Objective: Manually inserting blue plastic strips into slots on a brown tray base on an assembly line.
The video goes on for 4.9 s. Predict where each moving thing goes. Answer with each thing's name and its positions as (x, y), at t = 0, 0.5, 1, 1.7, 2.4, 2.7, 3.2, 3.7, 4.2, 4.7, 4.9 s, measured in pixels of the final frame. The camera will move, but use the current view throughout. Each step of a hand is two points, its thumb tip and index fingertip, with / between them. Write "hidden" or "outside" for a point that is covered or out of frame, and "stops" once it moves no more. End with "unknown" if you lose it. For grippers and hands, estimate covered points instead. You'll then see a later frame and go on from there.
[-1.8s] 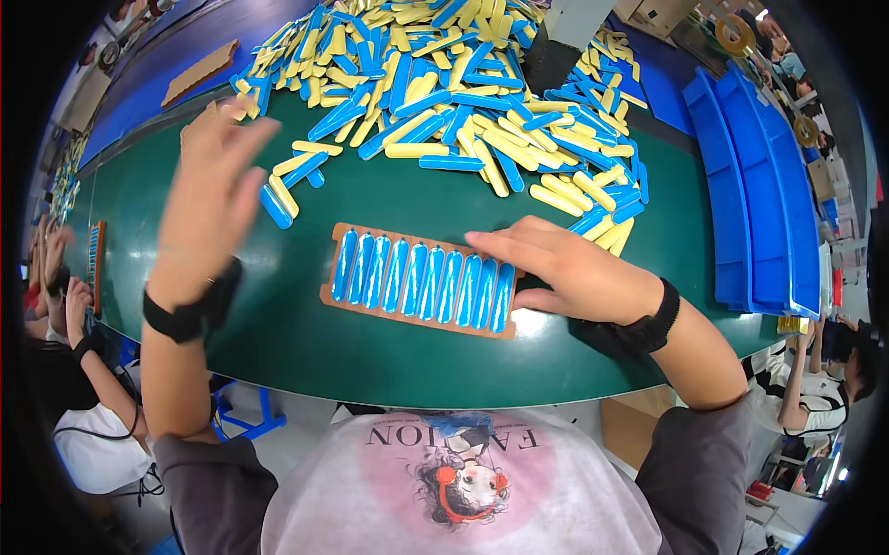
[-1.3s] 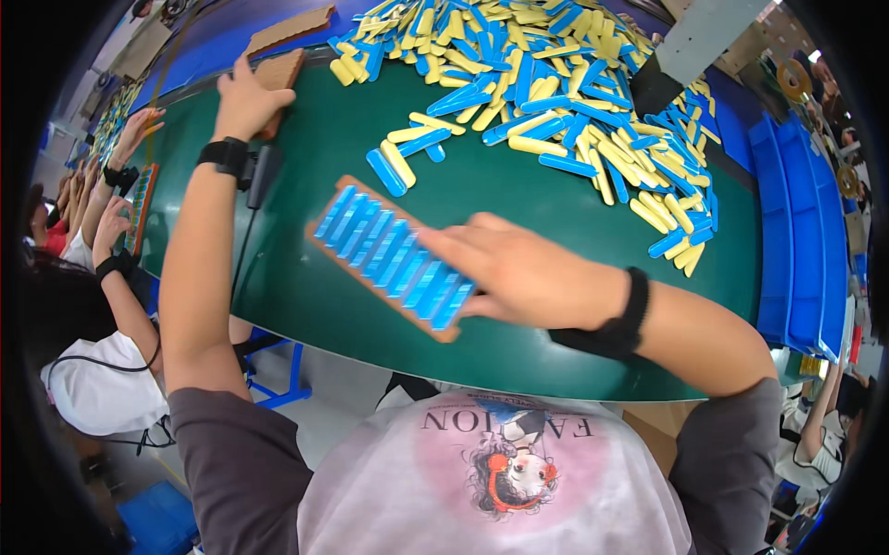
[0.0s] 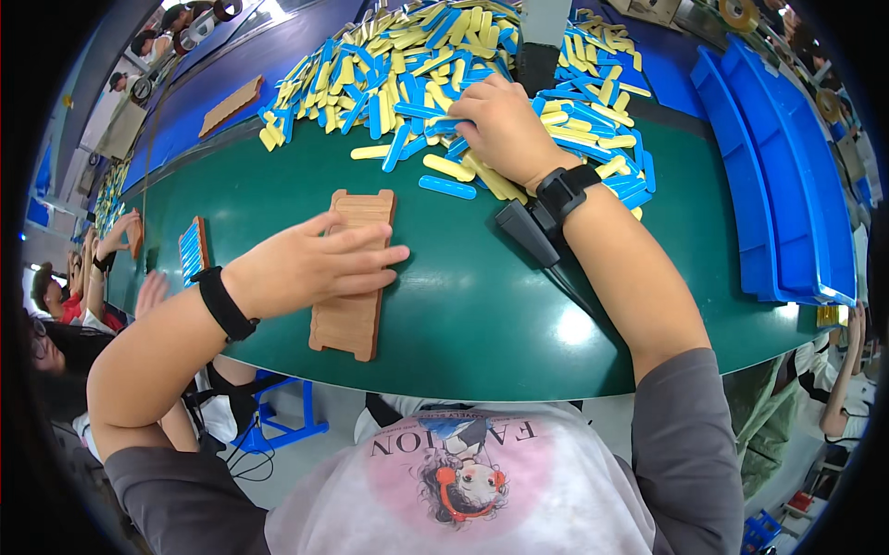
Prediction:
brown slotted tray: (353, 273) (444, 275) (426, 278) stops
blue plastic strip: hidden hidden hidden hidden (462, 261) (463, 277) (462, 269) (474, 278) (473, 271) (466, 272) (466, 272)
blue plastic strip: hidden hidden hidden (480, 141) (478, 285) (480, 285) (476, 281) (481, 271) stops
left hand: (327, 268)/(386, 272) (426, 316)/(421, 247) (437, 197)/(426, 175) (441, 176)/(444, 172) (456, 321)/(462, 295) (456, 330)/(459, 291) (453, 329)/(459, 291) (447, 327)/(461, 291) (447, 330)/(462, 264) (493, 163)/(489, 155) (482, 142)/(470, 140)
right hand: (456, 128)/(446, 114) (466, 181)/(469, 179) (467, 180)/(465, 174) (505, 157)/(496, 150) (505, 297)/(502, 277) (501, 295)/(487, 267) (505, 312)/(492, 283) (513, 309)/(488, 275) (521, 241)/(503, 216) (554, 169)/(554, 162) (559, 160)/(553, 133)

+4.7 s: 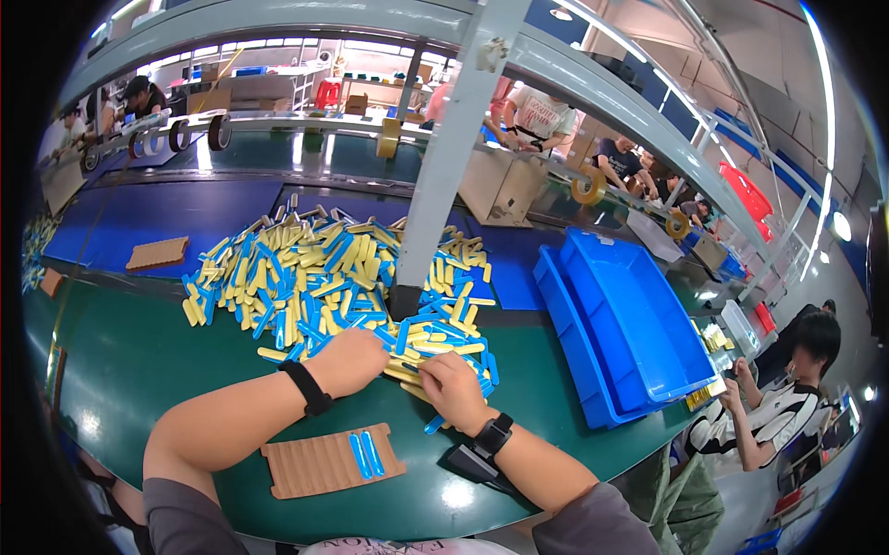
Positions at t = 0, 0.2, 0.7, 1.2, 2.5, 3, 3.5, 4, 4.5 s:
blue plastic strip: hidden hidden (296, 408) (294, 424) (334, 453) stops
blue plastic strip: hidden (416, 355) (410, 366) (410, 389) (386, 454) (383, 448) stops
left hand: (372, 370)/(369, 363) (365, 355)/(355, 352) (281, 435)/(268, 438) (300, 436)/(303, 414) (336, 494)/(333, 473) (323, 457)/(329, 441) (359, 368)/(357, 365) (330, 354)/(337, 334) (374, 431)/(371, 425)
right hand: (419, 374)/(419, 369) (423, 368)/(418, 349) (422, 371)/(405, 348) (415, 391)/(402, 371) (398, 490)/(396, 469) (400, 428)/(403, 419) (432, 411)/(429, 409) (411, 425)/(399, 400) (398, 426)/(392, 416)

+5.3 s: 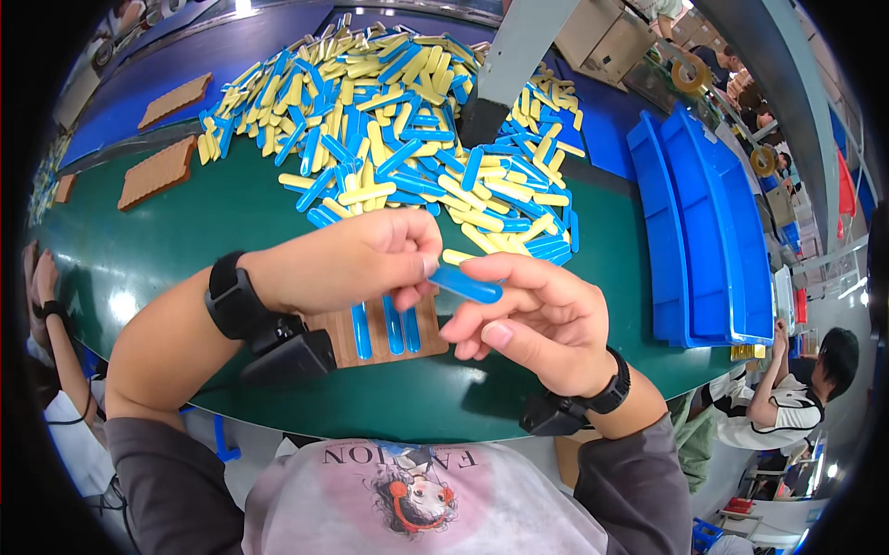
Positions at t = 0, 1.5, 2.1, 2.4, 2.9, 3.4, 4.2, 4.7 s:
blue plastic strip: hidden hidden hidden hidden hidden (309, 281) (350, 317) (346, 324)
blue plastic strip: hidden hidden hidden (494, 284) (491, 270) (512, 256) (445, 321) (457, 311)
left hand: (440, 266)/(431, 274) (113, 159)/(108, 97) (237, 176)/(236, 128) (420, 274)/(433, 262) (436, 256)/(435, 248) (320, 275)/(318, 272) (342, 373)/(344, 349) (337, 383)/(345, 344)

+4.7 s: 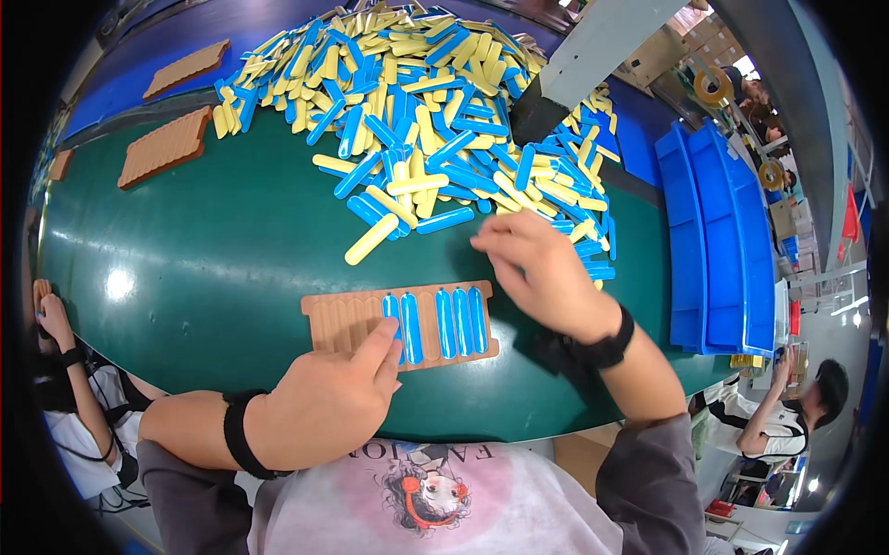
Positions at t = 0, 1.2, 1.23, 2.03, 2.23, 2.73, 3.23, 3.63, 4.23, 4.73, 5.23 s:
blue plastic strip: (393, 327) (445, 320) stops
blue plastic strip: hidden (557, 237) (557, 240) (518, 281) (507, 291) (482, 315) (473, 317) stops
blue plastic strip: hidden hidden hidden hidden hidden (412, 261) (397, 225) (408, 235) (403, 244) (425, 279) (451, 330)
blue plastic strip: hidden hidden hidden hidden hidden (411, 290) (407, 258) (417, 270) (416, 275) (436, 310) (481, 333)
left hand: (375, 387)/(386, 345) (401, 333)/(400, 245) (396, 301)/(390, 224) (374, 237)/(362, 227) (374, 219)/(370, 211) (414, 269)/(424, 249) (409, 243)/(399, 214) (419, 260)/(415, 226) (417, 259)/(409, 227) (434, 291)/(428, 255) (464, 322)/(467, 283)
right hand: (496, 259)/(479, 241) (580, 262)/(580, 243) (579, 264)/(579, 245) (513, 342)/(505, 326) (492, 344)/(484, 326) (491, 359)/(484, 342) (495, 347)/(481, 340) (501, 322)/(491, 317) (476, 351)/(478, 316) (468, 346)/(469, 284) (477, 335)/(474, 279)

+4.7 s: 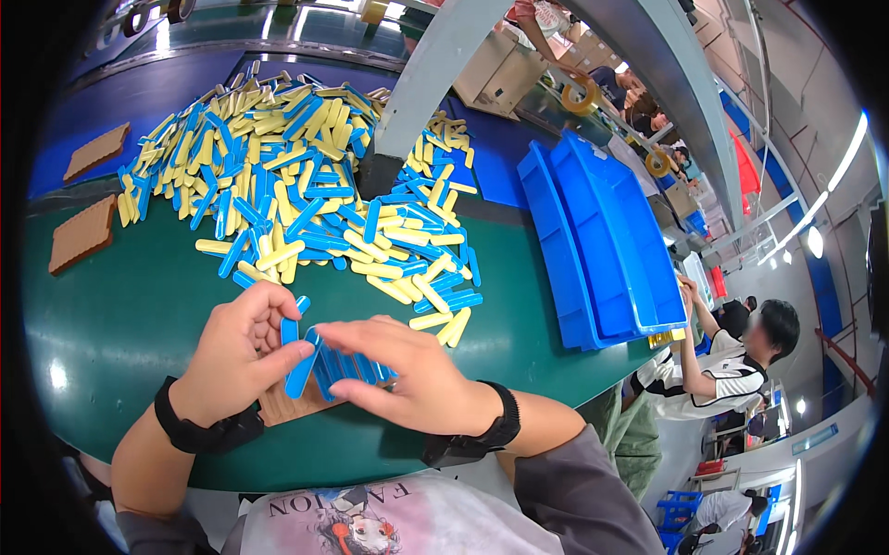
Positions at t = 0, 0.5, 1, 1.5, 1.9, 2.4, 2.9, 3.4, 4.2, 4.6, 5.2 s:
blue plastic strip: (289, 337) (314, 377) (265, 356) (264, 382) (271, 379) (276, 384) (264, 387) stops
blue plastic strip: (303, 362) (339, 376) (386, 327) (310, 370) (305, 375) (294, 376) stops
blue plastic strip: (295, 318) (295, 318) (295, 318) (295, 318) (295, 318) (295, 318) (303, 305) (365, 329) (298, 380) (306, 380) hidden
blue plastic strip: hidden hidden (257, 287) (257, 287) (257, 287) (257, 287) (257, 287) (265, 283) (283, 402) (277, 389) hidden
left hand: (301, 346)/(291, 316) (325, 369)/(322, 334) (268, 353)/(267, 343) (276, 387)/(269, 356) (282, 441)/(282, 398) (274, 433)/(284, 403) (255, 390)/(269, 369) (241, 284)/(241, 286) (259, 411)/(255, 403) (252, 407)/(262, 382) (290, 414)/(308, 387)
right hand: (340, 389)/(324, 335) (343, 378)/(328, 331) (400, 306)/(395, 280) (326, 378)/(313, 346) (340, 436)/(317, 394) (331, 386)/(316, 353) (329, 289)/(325, 290) (392, 344)/(382, 330) (317, 411)/(304, 398) (316, 427)/(310, 397) (401, 414)/(374, 371)

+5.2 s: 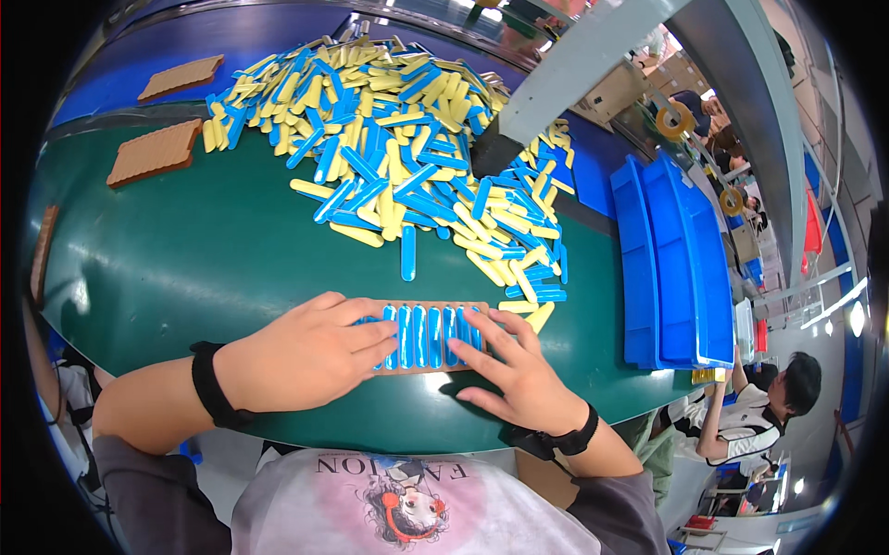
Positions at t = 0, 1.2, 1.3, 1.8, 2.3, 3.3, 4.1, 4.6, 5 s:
brown slotted tray: (413, 337) (397, 336) (378, 334) (135, 298) hidden hidden hidden hidden hidden
brown slotted tray: (154, 153) (154, 153) (154, 153) (154, 153) (154, 153) (364, 300) (354, 318) stops
blue plastic strip: hidden hidden hidden hidden hidden hidden (409, 194) (399, 325) (396, 320)
blue plastic strip: hidden hidden hidden hidden hidden hidden (432, 227) (476, 214) (434, 275)
left hand: (359, 371)/(386, 347) (201, 280)/(204, 227) (164, 275)/(163, 222) (123, 334)/(106, 299) (121, 290)/(107, 238) (366, 325)/(379, 254) (399, 212)/(405, 186) (393, 339)/(394, 314) (372, 366)/(382, 334)
right hand: (466, 391)/(456, 343) (480, 375)/(466, 297) (469, 373)/(451, 295) (245, 338)/(219, 244) (163, 298)/(155, 236) (460, 196)/(458, 171) (450, 247)/(453, 239) (491, 230)/(494, 222) (462, 295)/(461, 278)

